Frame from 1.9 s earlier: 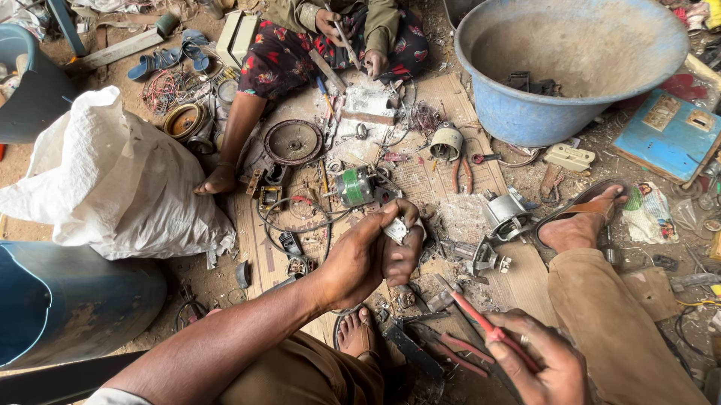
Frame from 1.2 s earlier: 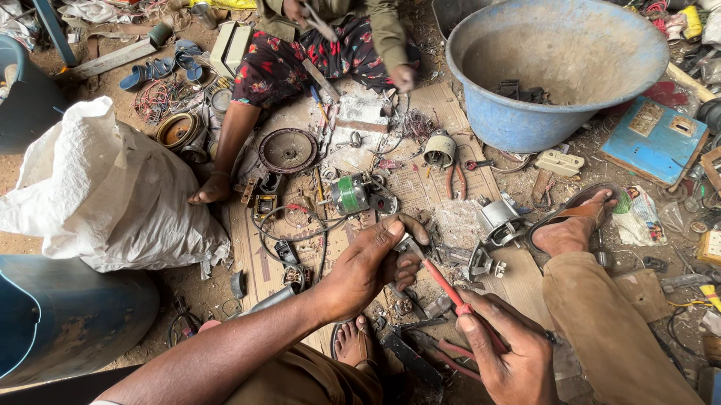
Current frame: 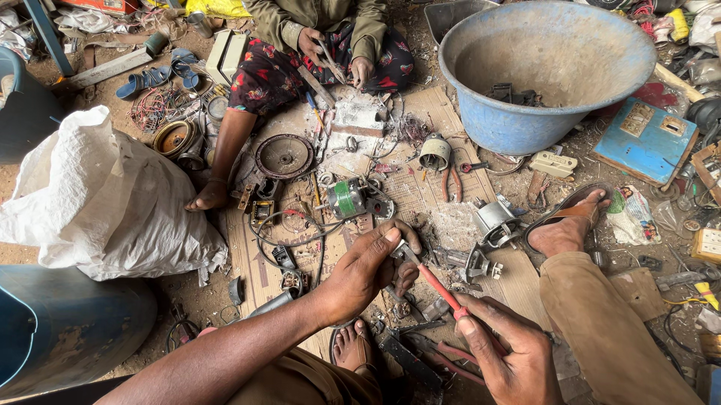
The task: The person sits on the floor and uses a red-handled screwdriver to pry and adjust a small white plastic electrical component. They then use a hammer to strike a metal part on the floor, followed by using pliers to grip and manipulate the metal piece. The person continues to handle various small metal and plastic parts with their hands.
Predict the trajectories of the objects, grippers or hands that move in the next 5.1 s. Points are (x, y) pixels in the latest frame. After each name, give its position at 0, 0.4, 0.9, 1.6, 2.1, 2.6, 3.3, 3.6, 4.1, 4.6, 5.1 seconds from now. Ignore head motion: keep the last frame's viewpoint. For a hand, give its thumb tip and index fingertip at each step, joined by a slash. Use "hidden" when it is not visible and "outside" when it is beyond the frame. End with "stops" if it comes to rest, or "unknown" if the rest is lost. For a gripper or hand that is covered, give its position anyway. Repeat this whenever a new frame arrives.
red-handled screwdriver: (457, 309) (463, 317) (460, 316) (450, 311) (446, 315) (442, 321) (422, 300) (400, 309) (405, 295) (409, 293) (418, 300)
left hand: (394, 232)/(418, 252) (402, 246)/(414, 264) (400, 253)/(408, 266) (398, 261)/(406, 273) (401, 265)/(404, 274) (404, 271)/(407, 280) (373, 270)/(368, 265) (362, 282)/(361, 292) (377, 271)/(366, 265) (389, 264)/(385, 266) (390, 282)/(372, 274)
right hand: (465, 322)/(462, 298) (464, 331)/(459, 316) (461, 329)/(457, 309) (456, 321)/(458, 306) (449, 325)/(442, 313) (449, 337)/(434, 336) (420, 311)/(411, 297) (406, 316)/(407, 327) (417, 310)/(411, 299) (418, 302)/(413, 290) (415, 304)/(417, 295)

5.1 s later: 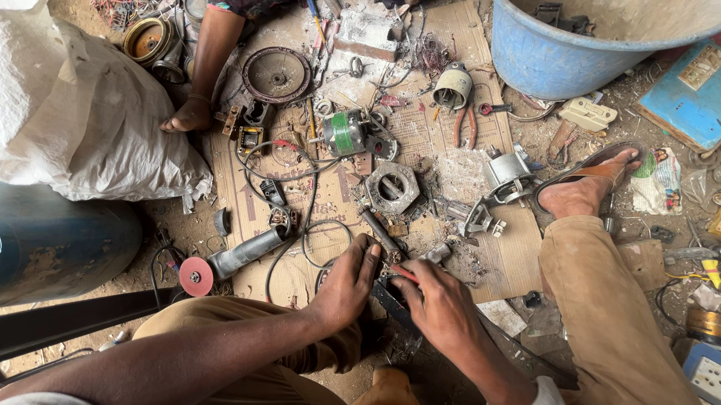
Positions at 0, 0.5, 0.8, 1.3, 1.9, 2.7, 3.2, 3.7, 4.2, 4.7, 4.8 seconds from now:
red-handled screwdriver: (407, 273) (410, 270) (470, 278) (447, 296) (439, 284) (428, 287) (435, 289) (435, 293) (422, 310) stops
small white plastic electrical component: hidden hidden (379, 250) (375, 240) (385, 227) (384, 225) (385, 229) (364, 244) (355, 254) (361, 258) (360, 258)
left hand: (376, 254)/(360, 239) (376, 249)/(382, 264) (374, 228)/(390, 266) (375, 218)/(389, 242) (373, 218)/(401, 216) (371, 218)/(400, 212) (390, 241)/(401, 213) (391, 253)/(374, 241) (333, 202)/(359, 254) (345, 215)/(360, 263) (345, 214)/(361, 262)
right hand: (402, 277)/(406, 268) (409, 273)/(414, 267) (476, 247)/(455, 245) (440, 306)/(444, 278) (451, 299)/(444, 275) (431, 299)/(431, 278) (435, 302)/(435, 280) (436, 303)/(437, 282) (428, 327)/(428, 301) (428, 323)/(422, 298) (426, 323)/(419, 299)

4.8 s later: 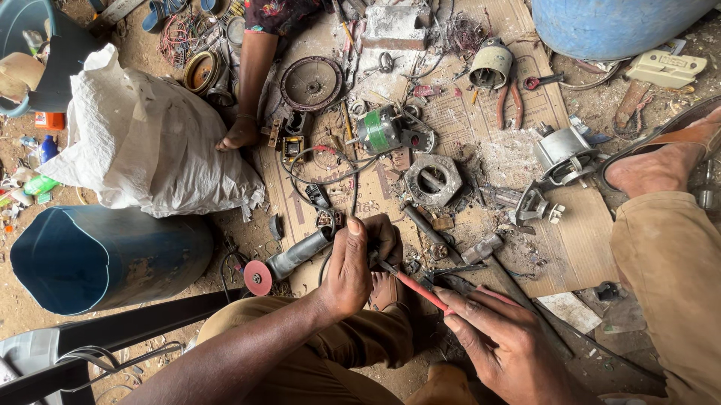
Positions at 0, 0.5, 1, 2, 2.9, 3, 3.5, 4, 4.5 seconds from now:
red-handled screwdriver: (443, 306) (438, 303) (421, 303) (405, 291) (420, 306) (417, 308) (417, 311) (393, 295) (413, 309)
left hand: (352, 216)/(377, 260) (358, 223)/(381, 251) (359, 234)/(377, 260) (350, 225)/(352, 260) (356, 239)/(357, 273) (356, 238)/(356, 269) (350, 231)/(351, 267) (351, 229)/(353, 261) (351, 228)/(358, 271)
right hand: (450, 319)/(442, 294) (446, 318)/(440, 293) (429, 318)/(423, 303) (411, 317)/(405, 277) (423, 320)/(402, 299) (413, 321)/(401, 305) (417, 334)/(401, 299) (405, 323)/(401, 284) (415, 330)/(390, 293)

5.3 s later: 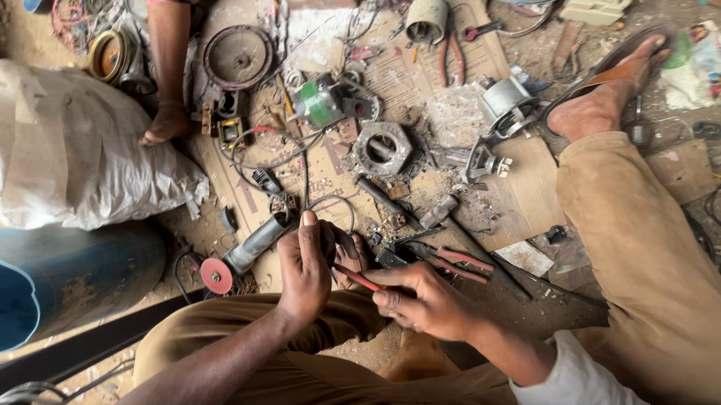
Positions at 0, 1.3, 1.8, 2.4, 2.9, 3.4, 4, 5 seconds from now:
red-handled screwdriver: (374, 287) (401, 282) (385, 273) (388, 279) (368, 271) (359, 279) (361, 281) (375, 277)
left hand: (308, 219)/(328, 262) (289, 194)/(313, 221) (280, 189)/(324, 229) (308, 210)/(343, 255) (306, 207)/(333, 252) (301, 218)/(334, 263) (297, 217)/(332, 258) (305, 210)/(336, 247)
right hand: (373, 301)/(355, 279) (389, 293)/(387, 267) (391, 291)/(384, 263) (399, 298)/(397, 290) (379, 296)/(374, 263) (374, 299)/(363, 260) (372, 305)/(359, 274) (388, 292)/(389, 298)

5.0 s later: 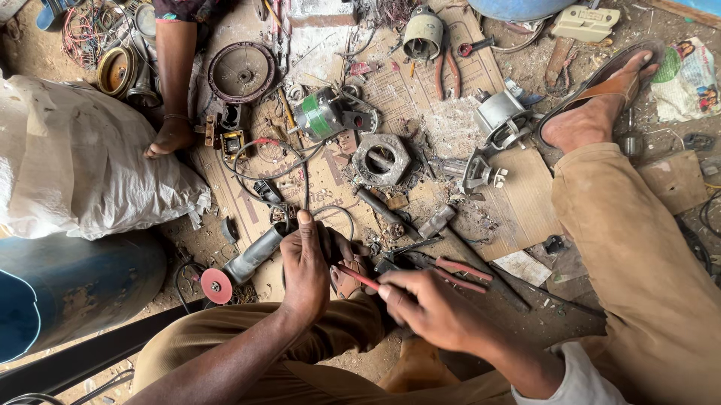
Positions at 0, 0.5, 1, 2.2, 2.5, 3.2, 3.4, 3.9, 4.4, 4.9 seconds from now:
red-handled screwdriver: (375, 286) (381, 280) (382, 280) (398, 271) (400, 272) (431, 250) (414, 262) (431, 244) (429, 255) (437, 247)
small white plastic electrical component: hidden hidden hidden hidden hidden (357, 251) (381, 261) (398, 253) (394, 260) (399, 252)
left hand: (307, 218)/(337, 255) (303, 213)/(324, 254) (305, 216)/(336, 253) (316, 227)/(334, 249) (319, 227)/(338, 246) (330, 223)/(362, 227) (357, 245)/(387, 239) (387, 269)/(398, 239) (394, 278)/(400, 247) (391, 268)/(391, 246)
right hand: (388, 301)/(389, 307) (390, 294)/(390, 275) (397, 293)/(395, 276) (417, 285)/(413, 264) (415, 283)/(414, 259) (411, 265)/(419, 248) (391, 280)/(392, 249) (412, 264)/(407, 236) (410, 265)/(406, 250) (419, 258)/(420, 241)

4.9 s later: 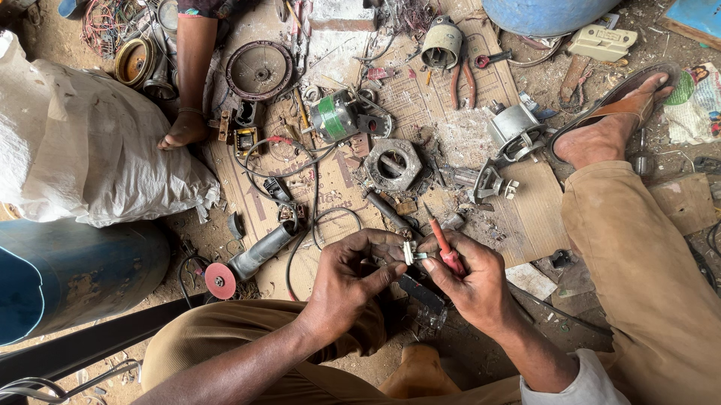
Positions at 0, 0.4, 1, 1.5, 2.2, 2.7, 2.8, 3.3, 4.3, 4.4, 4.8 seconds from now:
red-handled screwdriver: (446, 251) (440, 248) (428, 245) (437, 261) (453, 268) (459, 266) (457, 266) (454, 268) (446, 267) (464, 276) (463, 272)
small white plastic electrical component: (409, 253) (417, 272) (418, 273) (405, 268) (387, 233) (364, 224) (365, 227) (365, 235) (370, 245) stops
left hand: (402, 268)/(402, 246) (402, 292)/(405, 268) (420, 295)/(420, 260) (399, 283)/(398, 258) (378, 245)/(390, 226) (359, 242)/(369, 211) (360, 247)/(370, 214) (356, 250)/(369, 219) (363, 259)/(376, 231) stops
right hand: (427, 261)/(429, 245) (434, 272)/(424, 264) (432, 273)/(415, 263) (412, 282)/(416, 257) (447, 279)/(439, 242) (470, 278)/(465, 255) (468, 276)/(459, 255) (468, 274)/(452, 260) (469, 286)/(450, 255) (463, 295)/(466, 258) (455, 292)/(468, 264)

